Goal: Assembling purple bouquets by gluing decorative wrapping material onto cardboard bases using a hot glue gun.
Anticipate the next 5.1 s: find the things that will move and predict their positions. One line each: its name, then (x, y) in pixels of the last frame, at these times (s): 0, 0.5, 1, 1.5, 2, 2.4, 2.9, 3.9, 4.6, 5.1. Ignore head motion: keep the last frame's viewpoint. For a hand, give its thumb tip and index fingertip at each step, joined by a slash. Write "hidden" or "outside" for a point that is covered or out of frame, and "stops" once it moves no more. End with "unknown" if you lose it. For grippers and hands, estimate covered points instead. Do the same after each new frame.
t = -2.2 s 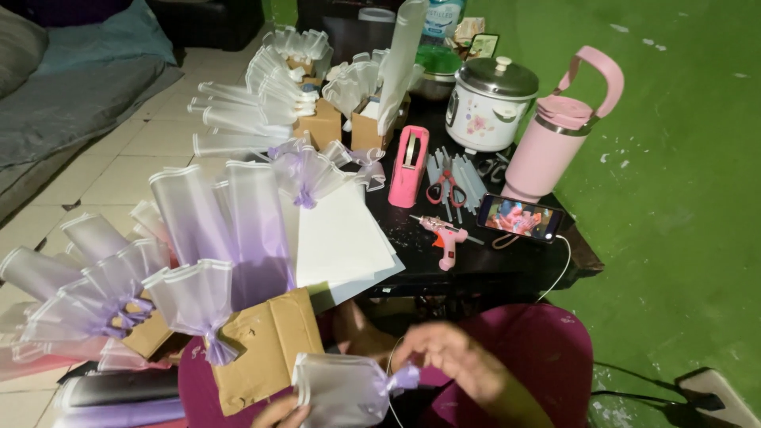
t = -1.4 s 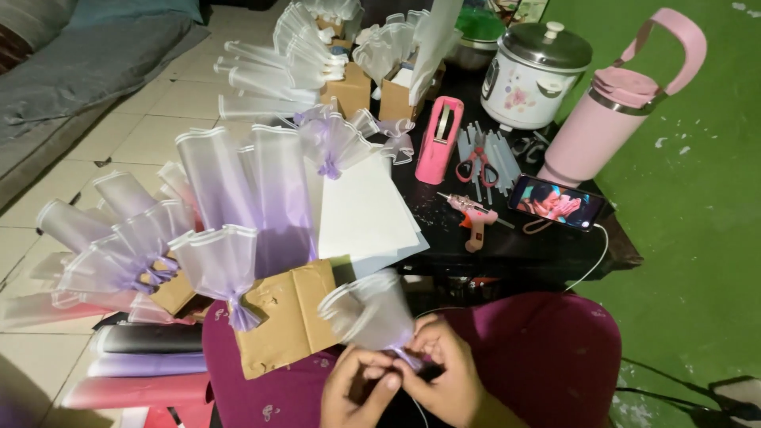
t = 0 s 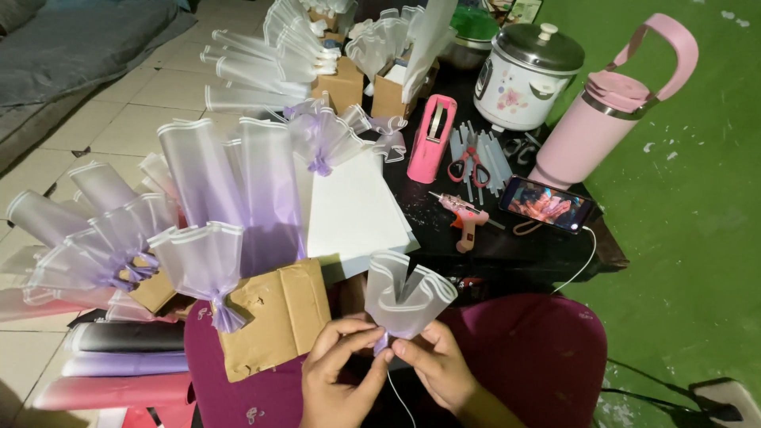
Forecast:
pleated purple-white wrapping piece: (403, 301) (395, 301) (379, 322) (346, 323) (365, 299) (390, 305) (418, 314) (371, 287) (331, 278) (316, 281)
pink hot glue gun: (467, 216) (467, 216) (467, 216) (467, 216) (467, 216) (467, 216) (467, 216) (469, 214) (471, 310) (437, 332)
left hand: (389, 358)/(384, 336) (385, 352)/(373, 336) (376, 359)/(359, 342) (371, 354)/(367, 337) (379, 350)/(380, 335) (372, 363)/(377, 351) (390, 364)/(384, 353) (356, 345)/(354, 331) (338, 330)/(345, 328) (333, 333)/(343, 321)
right hand: (396, 350)/(385, 324) (394, 349)/(381, 331) (383, 355)/(384, 321) (384, 353)/(392, 340) (388, 351)/(391, 344) (385, 371)/(391, 320) (393, 343)/(371, 325) (459, 225)/(477, 231) (467, 335)/(444, 302) (427, 353)/(420, 323)

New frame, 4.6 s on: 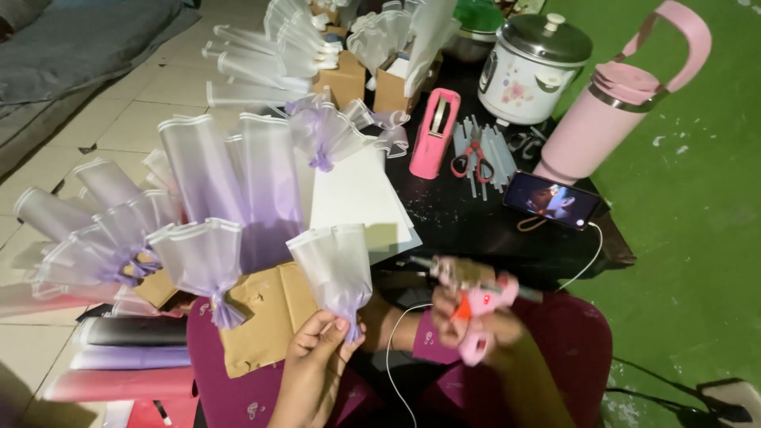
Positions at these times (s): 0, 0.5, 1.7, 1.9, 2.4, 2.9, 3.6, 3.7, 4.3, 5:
pleated purple-white wrapping piece: (335, 273) (320, 276) (273, 278) (225, 289) (160, 319) (77, 356) (241, 269) (242, 270) (245, 269) (279, 270)
pink hot glue gun: (476, 304) (441, 326) (424, 339) (439, 291) (471, 209) (464, 209) stops
cardboard bouquet base with purple wrapping: (269, 314) (269, 314) (269, 314) (269, 314) (269, 314) (269, 314) (246, 329) (241, 330) (236, 335) (251, 336)
left hand: (342, 325)/(349, 322) (337, 327)/(347, 316) (315, 329)/(312, 318) (282, 342)/(268, 331) unknown
right hand: (471, 330)/(448, 296) (432, 347)/(424, 318) (412, 365)/(412, 340) (440, 293)/(419, 282) (477, 210)/(472, 217) (359, 269)/(355, 256) (283, 303)/(281, 286) (281, 306)/(279, 289) (278, 314)/(277, 296) (291, 316)/(291, 277)

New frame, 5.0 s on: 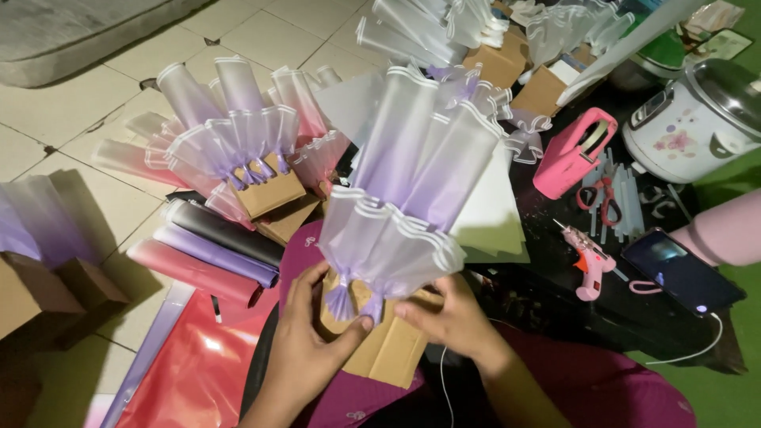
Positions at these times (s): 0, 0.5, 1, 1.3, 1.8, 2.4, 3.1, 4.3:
pleated purple-white wrapping piece: (407, 259) (415, 260) (415, 260) (415, 260) (414, 259) (419, 263) (414, 302) (419, 299)
cardboard bouquet base with purple wrapping: (380, 327) (389, 333) (391, 333) (391, 332) (392, 331) (393, 334) (387, 358) (395, 355)
left hand: (367, 326)/(327, 268) (392, 327)/(339, 270) (386, 317)/(340, 276) (386, 319)/(342, 278) (386, 317)/(344, 278) (392, 319)/(348, 284) (382, 355)/(338, 312) (385, 352)/(346, 307)
right hand: (402, 311)/(409, 269) (396, 300)/(402, 266) (393, 300)/(396, 265) (393, 301)/(394, 267) (394, 298)/(396, 263) (400, 304)/(400, 270) (392, 338)/(397, 308) (401, 325)/(399, 297)

